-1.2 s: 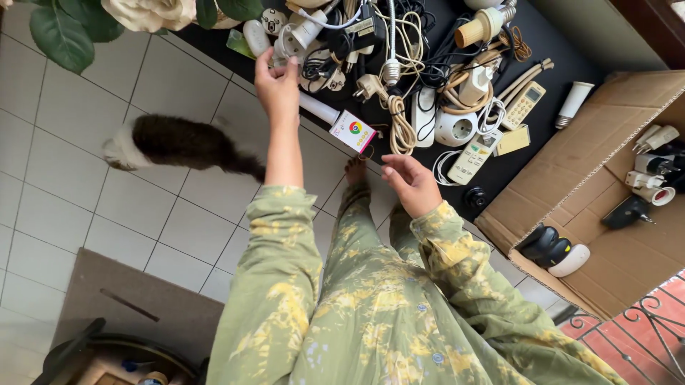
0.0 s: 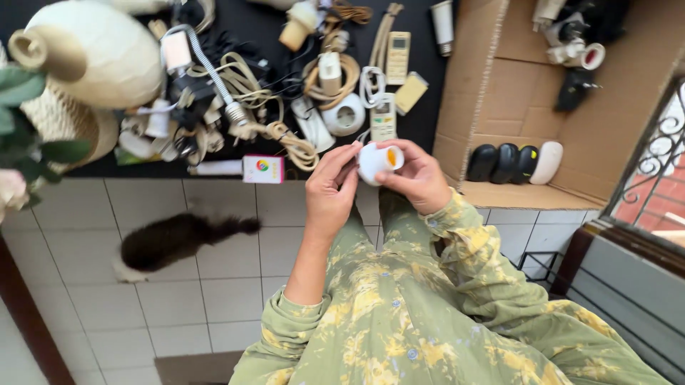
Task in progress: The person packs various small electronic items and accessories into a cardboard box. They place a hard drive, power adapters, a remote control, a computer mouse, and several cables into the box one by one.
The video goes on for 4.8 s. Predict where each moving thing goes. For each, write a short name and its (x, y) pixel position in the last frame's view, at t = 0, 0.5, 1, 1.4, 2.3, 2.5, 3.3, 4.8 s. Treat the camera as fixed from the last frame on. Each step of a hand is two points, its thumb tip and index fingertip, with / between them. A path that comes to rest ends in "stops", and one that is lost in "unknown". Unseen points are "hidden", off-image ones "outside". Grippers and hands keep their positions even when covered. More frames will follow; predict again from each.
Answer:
white bulb socket with orange interior: (380, 161) (549, 43) (546, 6) (525, 9) stops
white plug adapter with red switch: (144, 112) (144, 112) (144, 112) (144, 112) (144, 112) (144, 112) (139, 112) (549, 63)
left hand: (354, 168)/(356, 146) (531, 112)/(535, 92) (618, 60)/(622, 46) (586, 80)/(587, 69) (296, 170)/(296, 163) (254, 173)/(254, 167) (122, 124)/(88, 104) (584, 105)/(575, 89)
right hand: (383, 174)/(383, 141) (556, 43)/(581, 25) (566, 13)/(583, 2) (588, 47)/(596, 34) (368, 135)/(364, 128) (348, 145)/(345, 138) (268, 165)/(266, 159) (582, 61)/(576, 54)

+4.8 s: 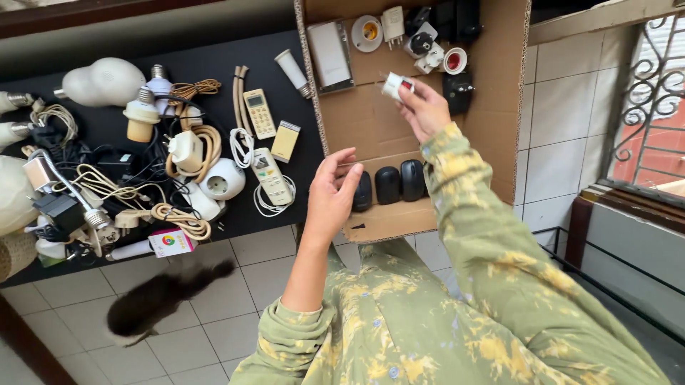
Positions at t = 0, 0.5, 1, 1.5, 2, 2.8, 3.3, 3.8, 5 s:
white plug adapter with red switch: (398, 87) (402, 55) (380, 65) stops
white cube charger: (73, 245) (73, 245) (73, 245) (73, 245) (73, 245) (113, 294) (281, 221) (368, 189) (432, 28)
left hand: (358, 168)/(353, 150) (361, 159)/(355, 145) (295, 186)/(292, 172) (61, 289)/(59, 282) (19, 312)/outside (38, 349)/outside (229, 271)/(217, 243) (376, 190)/(377, 179) (377, 142)/(377, 132)
right hand: (405, 89)/(405, 80) (407, 56)/(414, 51) (384, 126)/(389, 110) (187, 250)/(183, 241) (133, 304)/(133, 295) (83, 327)/(85, 310) (249, 265)/(236, 250) (391, 221)/(397, 177) (444, 32)/(445, 36)

